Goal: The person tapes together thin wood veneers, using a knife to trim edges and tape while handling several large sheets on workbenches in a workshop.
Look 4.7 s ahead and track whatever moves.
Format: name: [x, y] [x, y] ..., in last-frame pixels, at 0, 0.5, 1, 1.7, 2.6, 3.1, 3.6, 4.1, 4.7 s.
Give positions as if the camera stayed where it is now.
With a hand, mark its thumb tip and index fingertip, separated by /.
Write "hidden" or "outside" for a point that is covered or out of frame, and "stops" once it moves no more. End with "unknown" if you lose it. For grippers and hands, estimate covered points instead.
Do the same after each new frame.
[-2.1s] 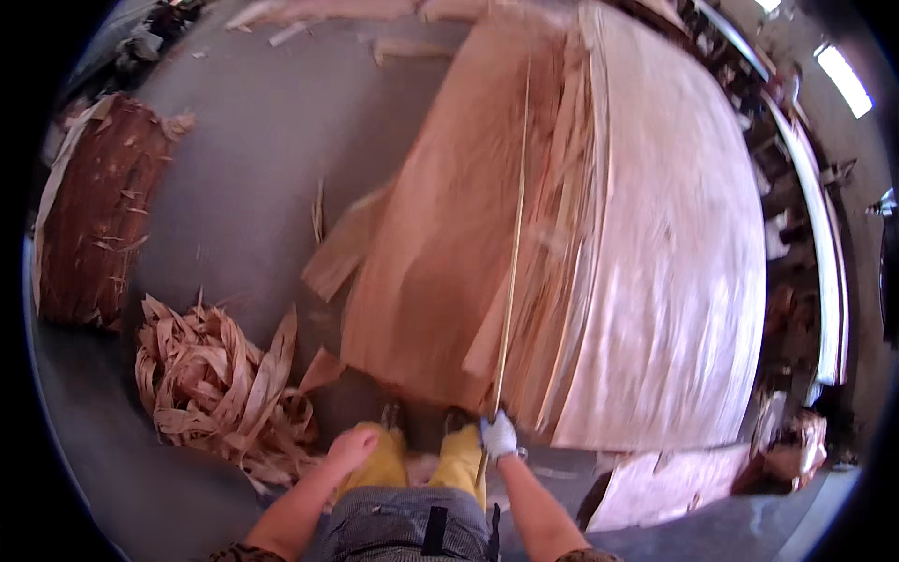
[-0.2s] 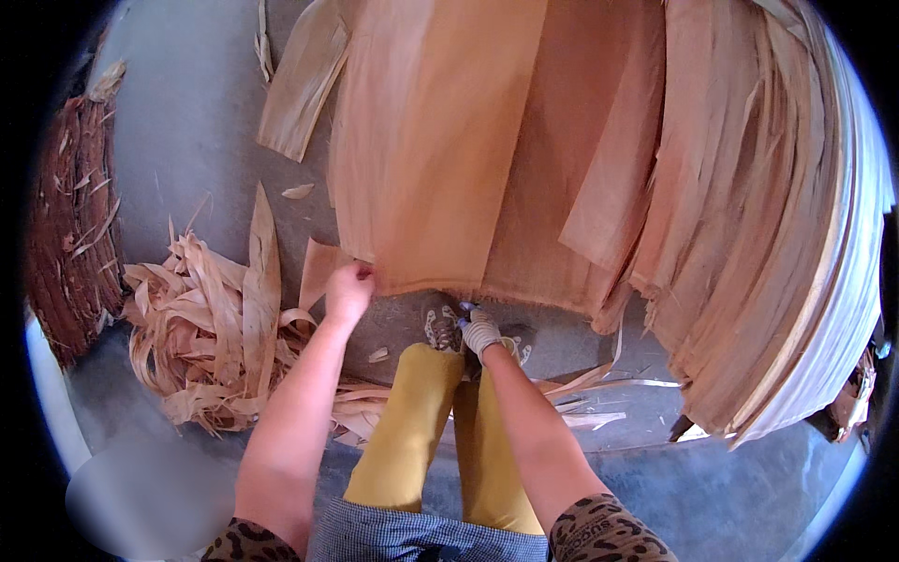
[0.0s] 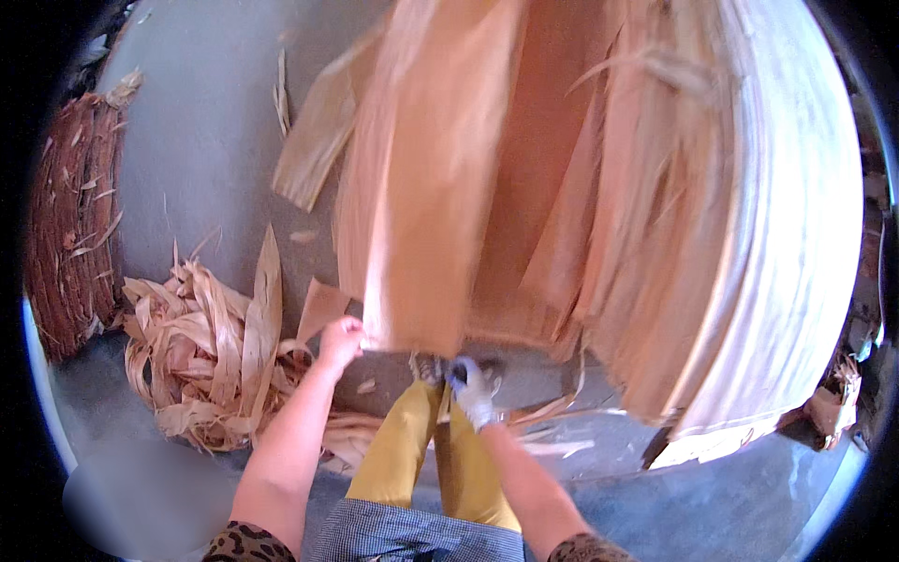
long pinkish wood veneer sheet: [438, 162] outside hidden hidden hidden hidden hidden hidden hidden
left hand: [361, 334]/[363, 334] [508, 445]/[508, 442] [621, 500]/[614, 492] [765, 443]/[759, 443] [822, 408]/[819, 406] [840, 389]/[837, 388] [847, 356]/[844, 355] [858, 343]/[856, 340] [865, 316]/[864, 313]
right hand: [448, 375]/[453, 363] [623, 505]/[626, 493] [698, 560]/[697, 548] [800, 484]/[797, 477] [841, 432]/[839, 427] [856, 407]/[854, 405] [865, 378]/[864, 376] [868, 358]/[867, 357] [871, 334]/[869, 333]

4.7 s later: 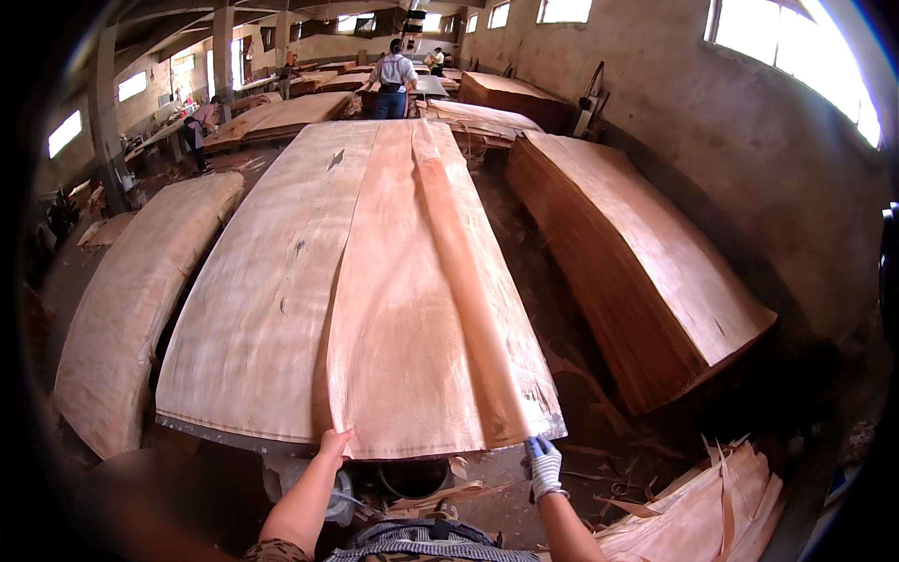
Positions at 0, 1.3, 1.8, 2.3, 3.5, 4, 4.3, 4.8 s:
long pinkish wood veneer sheet: [414, 274] [423, 300] [425, 316] [421, 332] [422, 265] [429, 275] [431, 284] [435, 306]
long thin bamboo stick: hidden [507, 315] [506, 329] [508, 320] [436, 281] [398, 290] [412, 296] [398, 318]
right hand: [521, 437]/[521, 440] [548, 453]/[555, 452] [537, 447]/[543, 437] [536, 436]/[544, 413] [463, 449]/[472, 427] [430, 458]/[437, 439] [444, 467]/[454, 440] [425, 495]/[432, 462]

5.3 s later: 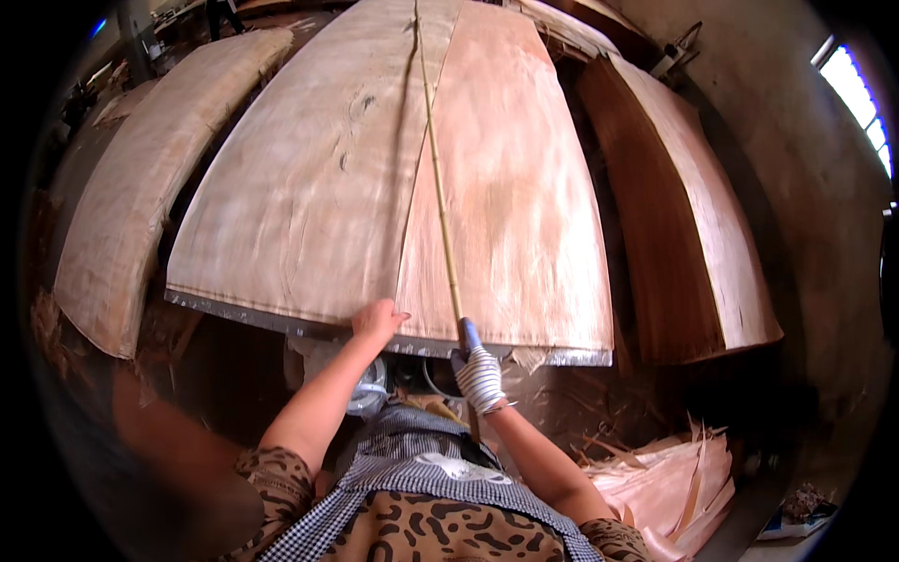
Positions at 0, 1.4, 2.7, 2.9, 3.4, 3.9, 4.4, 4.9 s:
long thin bamboo stick: [437, 169] [529, 174] [317, 145] stops
small dark knife: hidden hidden hidden [572, 383] [682, 386] [679, 291] [677, 245] [598, 127]
left hand: [405, 315]/[392, 316] [443, 326]/[444, 302] [356, 292]/[348, 273] [536, 317]/[537, 297] [473, 278]/[462, 268] [543, 224]/[536, 216] [573, 186]/[567, 181] [550, 147]/[547, 143]
right hand: [456, 354]/[466, 322] [528, 375]/[534, 362] [536, 397]/[535, 382] [573, 384]/[573, 372] [678, 382]/[681, 378] [678, 288]/[677, 288] [672, 239]/[671, 239] [601, 130]/[596, 128]

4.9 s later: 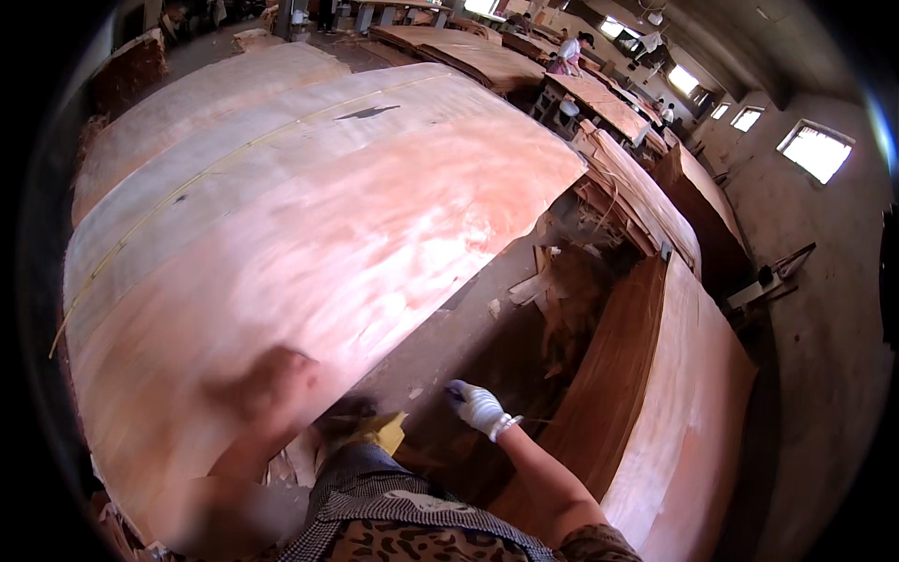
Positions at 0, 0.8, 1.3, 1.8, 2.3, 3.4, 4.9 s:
small dark knife: [454, 392] [426, 214] [352, 200] [194, 306] [129, 311] [77, 375] [155, 284]
left hand: [305, 377]/[307, 368] [355, 342]/[353, 342] [234, 327]/[229, 325] [147, 334]/[135, 317] [81, 380]/[74, 380] [79, 382]/[71, 383] [135, 305]/[131, 297]
right hand: [451, 400]/[448, 391] [426, 215]/[429, 219] [352, 200]/[355, 199] [198, 308]/[199, 306] [130, 316]/[135, 316] [78, 373]/[80, 368] [156, 280]/[160, 281]

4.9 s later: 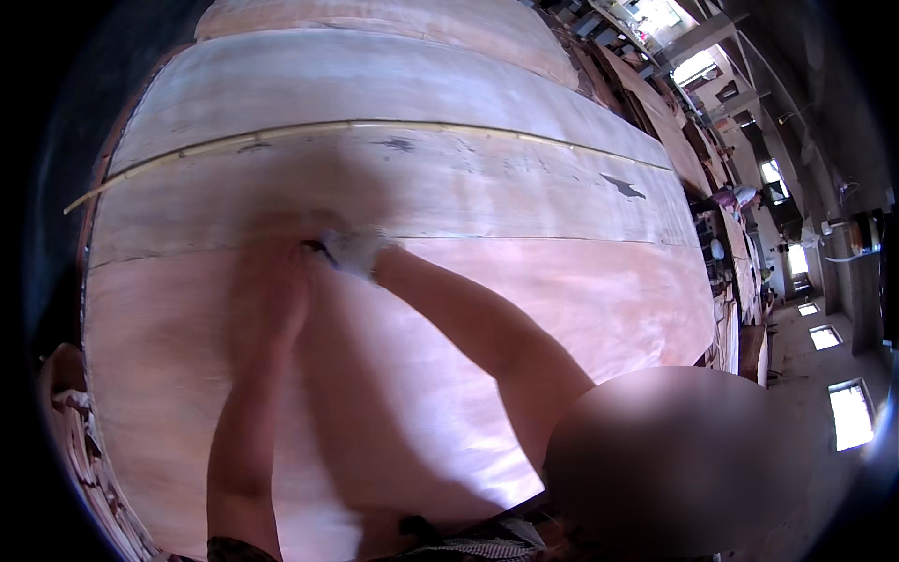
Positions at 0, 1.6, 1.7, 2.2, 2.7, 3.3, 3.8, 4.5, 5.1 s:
small dark knife: [317, 249] [597, 237] [598, 240] [601, 233] [578, 225] [616, 243] [651, 244] [701, 277] [685, 302]
left hand: [266, 259]/[261, 235] [596, 418]/[590, 401] [620, 454]/[614, 441] [607, 438]/[601, 443] [645, 404]/[641, 412] [606, 267]/[607, 250] [648, 264]/[648, 250] [644, 268]/[642, 256] [659, 251]/[659, 247]
right hand: [326, 250]/[326, 246] [603, 239]/[598, 237] [609, 238]/[603, 234] [607, 230]/[604, 234] [584, 229]/[579, 230] [622, 247]/[618, 247] [656, 252]/[650, 247] [701, 275]/[701, 273] [687, 303]/[686, 302]

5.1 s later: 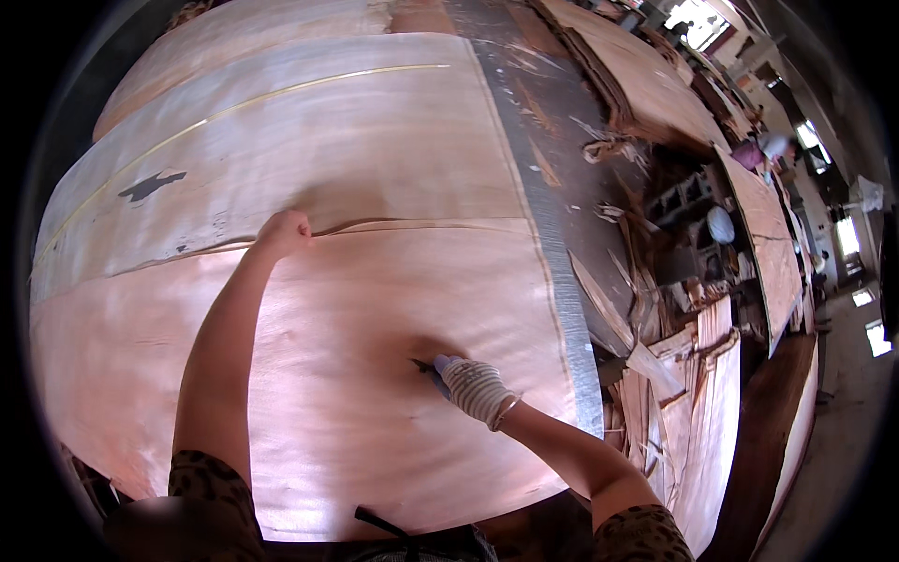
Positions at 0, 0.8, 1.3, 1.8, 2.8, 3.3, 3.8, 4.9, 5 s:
small dark knife: [428, 371] [450, 352] [478, 322] [352, 367] hidden hidden hidden hidden hidden
thin veneer offcut strip: [267, 242] [106, 445] [251, 542] hidden hidden hidden hidden hidden hidden
right hand: [438, 376]/[445, 371] [454, 357]/[455, 347] [484, 333]/[486, 324] [355, 382]/[352, 370] unknown

